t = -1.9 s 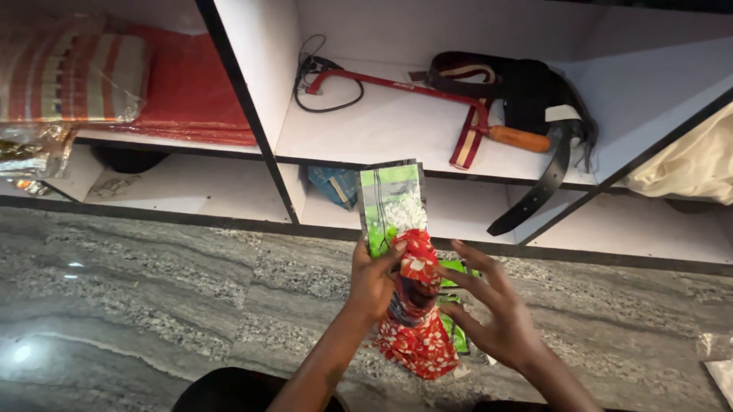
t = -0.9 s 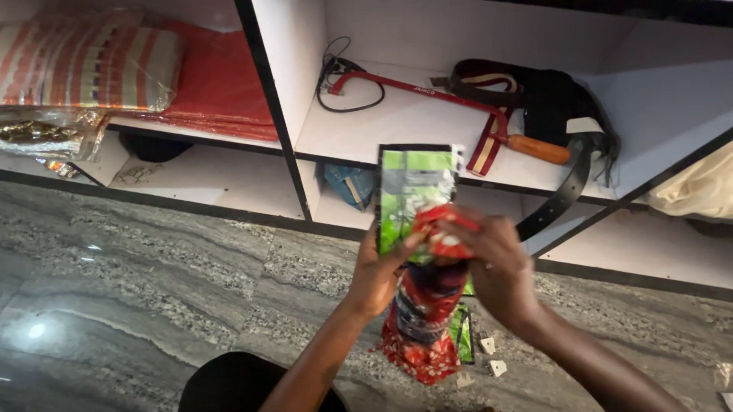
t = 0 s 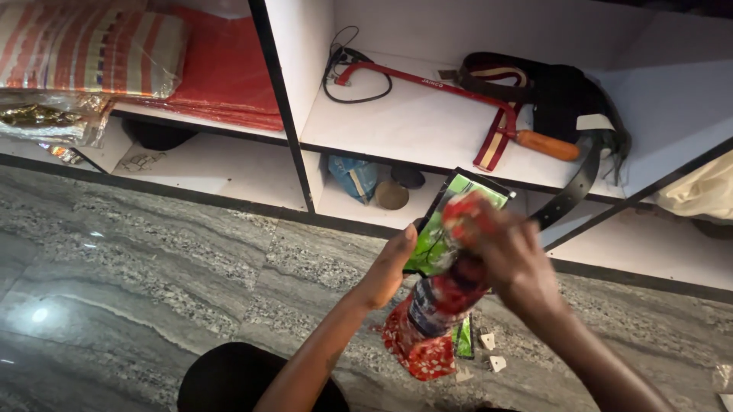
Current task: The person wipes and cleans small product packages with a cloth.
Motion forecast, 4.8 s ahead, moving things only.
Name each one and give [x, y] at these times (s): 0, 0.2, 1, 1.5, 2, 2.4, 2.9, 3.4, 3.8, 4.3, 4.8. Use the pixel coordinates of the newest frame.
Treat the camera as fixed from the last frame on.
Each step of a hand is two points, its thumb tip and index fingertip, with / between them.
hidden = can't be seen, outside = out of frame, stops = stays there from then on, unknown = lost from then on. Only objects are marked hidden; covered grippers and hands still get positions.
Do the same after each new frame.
green and clear product packet: [454, 222] [460, 227] [423, 200] [435, 206] [456, 215] [462, 220] [460, 232] [436, 211] [425, 202] [437, 209] [459, 220]
red floral cloth: [441, 292] [440, 291] [431, 293] [418, 308] [417, 316] [433, 299] [445, 290] [435, 290] [422, 307] [418, 307] [426, 301]
left hand: [411, 232]/[441, 229] [415, 234]/[447, 236] [370, 215]/[408, 209] [380, 221]/[421, 222] [397, 229]/[437, 241] [408, 232]/[445, 232] [418, 241]/[451, 232] [382, 225]/[421, 211] [364, 216]/[411, 213] [370, 221]/[417, 214] [396, 233]/[444, 234]
right hand: [473, 264]/[450, 226] [478, 253]/[468, 221] [459, 268]/[442, 241] [450, 287]/[427, 263] [444, 296]/[422, 276] [464, 270]/[447, 234] [483, 253]/[468, 214] [461, 269]/[448, 235] [446, 285]/[423, 263] [439, 282]/[423, 264] [451, 279]/[432, 251]

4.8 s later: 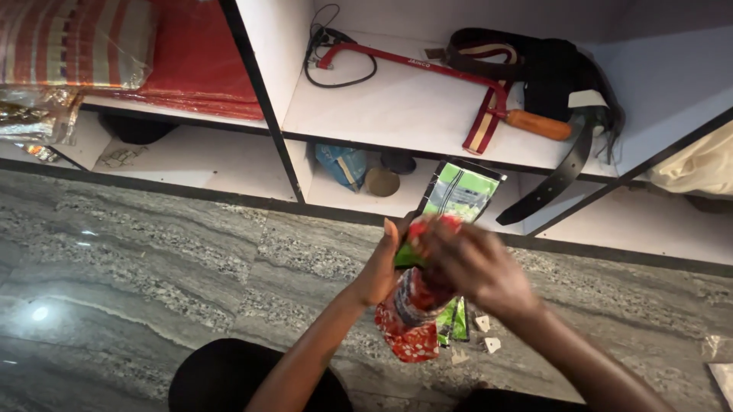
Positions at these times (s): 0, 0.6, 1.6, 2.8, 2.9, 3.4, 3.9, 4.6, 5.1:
green and clear product packet: [449, 209] [448, 223] [435, 203] [424, 198] [420, 195] [438, 206] [444, 214] [447, 219] [441, 218]
red floral cloth: [418, 293] [437, 281] [427, 288] [414, 290] [417, 286] [420, 286] [423, 286] [435, 281] [434, 277]
left hand: [384, 225]/[435, 223] [393, 228]/[438, 216] [373, 220]/[415, 201] [356, 217]/[397, 197] [352, 214]/[392, 195] [375, 220]/[414, 206] [388, 227]/[431, 215] [402, 233]/[440, 207] [395, 233]/[430, 202]
right hand: [443, 269]/[422, 242] [473, 245]/[464, 202] [452, 265]/[437, 226] [438, 266]/[422, 240] [446, 261]/[433, 227] [444, 254]/[440, 219] [442, 245]/[435, 220] [458, 229]/[456, 205] [454, 235]/[452, 202]

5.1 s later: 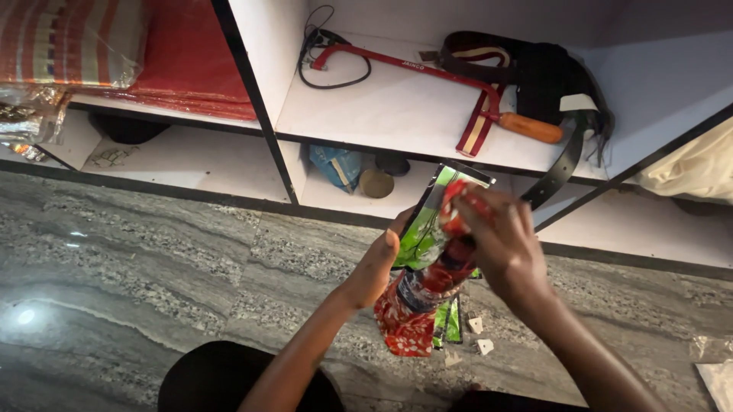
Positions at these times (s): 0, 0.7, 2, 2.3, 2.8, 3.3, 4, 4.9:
green and clear product packet: [436, 220] [431, 206] [434, 211] [447, 219] [442, 223] [428, 208] [410, 193] [426, 207]
red floral cloth: [429, 278] [419, 290] [423, 290] [422, 291] [430, 285] [421, 283] [413, 286] [422, 285]
left hand: [391, 234]/[425, 204] [375, 227]/[409, 198] [378, 233]/[419, 203] [390, 244]/[429, 211] [387, 241]/[431, 212] [363, 227]/[406, 198] [343, 217]/[378, 185] [363, 223]/[405, 196]
right hand: [449, 236]/[447, 203] [445, 260]/[427, 233] [449, 261]/[431, 224] [451, 267]/[434, 230] [457, 251]/[449, 216] [453, 255]/[433, 229] [447, 256]/[416, 230] [453, 248]/[437, 219]

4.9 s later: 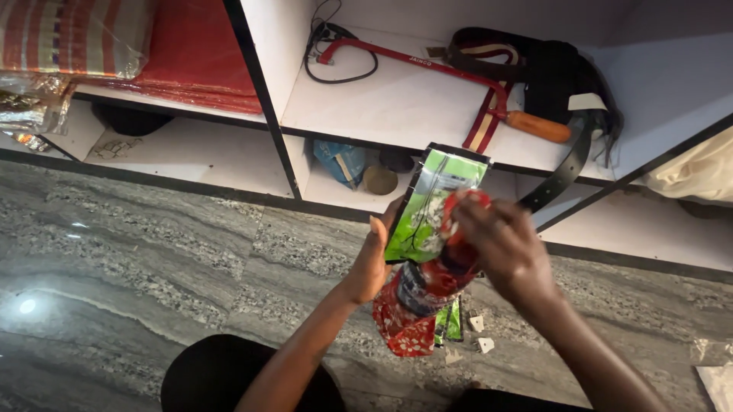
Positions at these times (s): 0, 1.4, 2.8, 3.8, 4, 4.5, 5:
green and clear product packet: [434, 205] [451, 223] [446, 217] [461, 227] [460, 227] [469, 249] [465, 244]
red floral cloth: [427, 284] [430, 294] [417, 308] [431, 301] [427, 305] [442, 305] [452, 298]
left hand: [370, 220]/[412, 193] [394, 231]/[431, 213] [383, 230]/[424, 208] [424, 253]/[440, 216] [419, 248]/[438, 216] [424, 254]/[454, 229] [421, 255]/[446, 226]
right hand: [459, 247]/[444, 218] [461, 273]/[446, 230] [435, 277]/[427, 253] [453, 268]/[451, 233] [452, 282]/[438, 253] [478, 270]/[467, 238] [495, 244]/[491, 221]

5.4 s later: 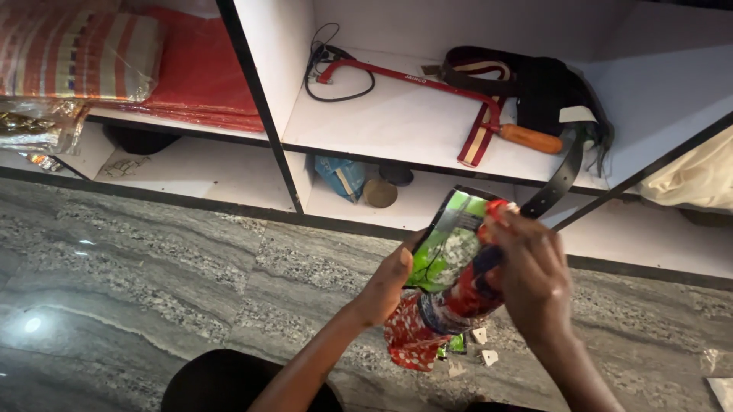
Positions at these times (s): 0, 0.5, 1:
green and clear product packet: [451, 240] [442, 229] [425, 216]
red floral cloth: [448, 300] [439, 300] [427, 304]
left hand: [407, 252]/[437, 225] [390, 243]/[420, 219] [372, 238]/[405, 215]
right hand: [493, 250]/[488, 229] [480, 265]/[471, 239] [456, 278]/[448, 250]

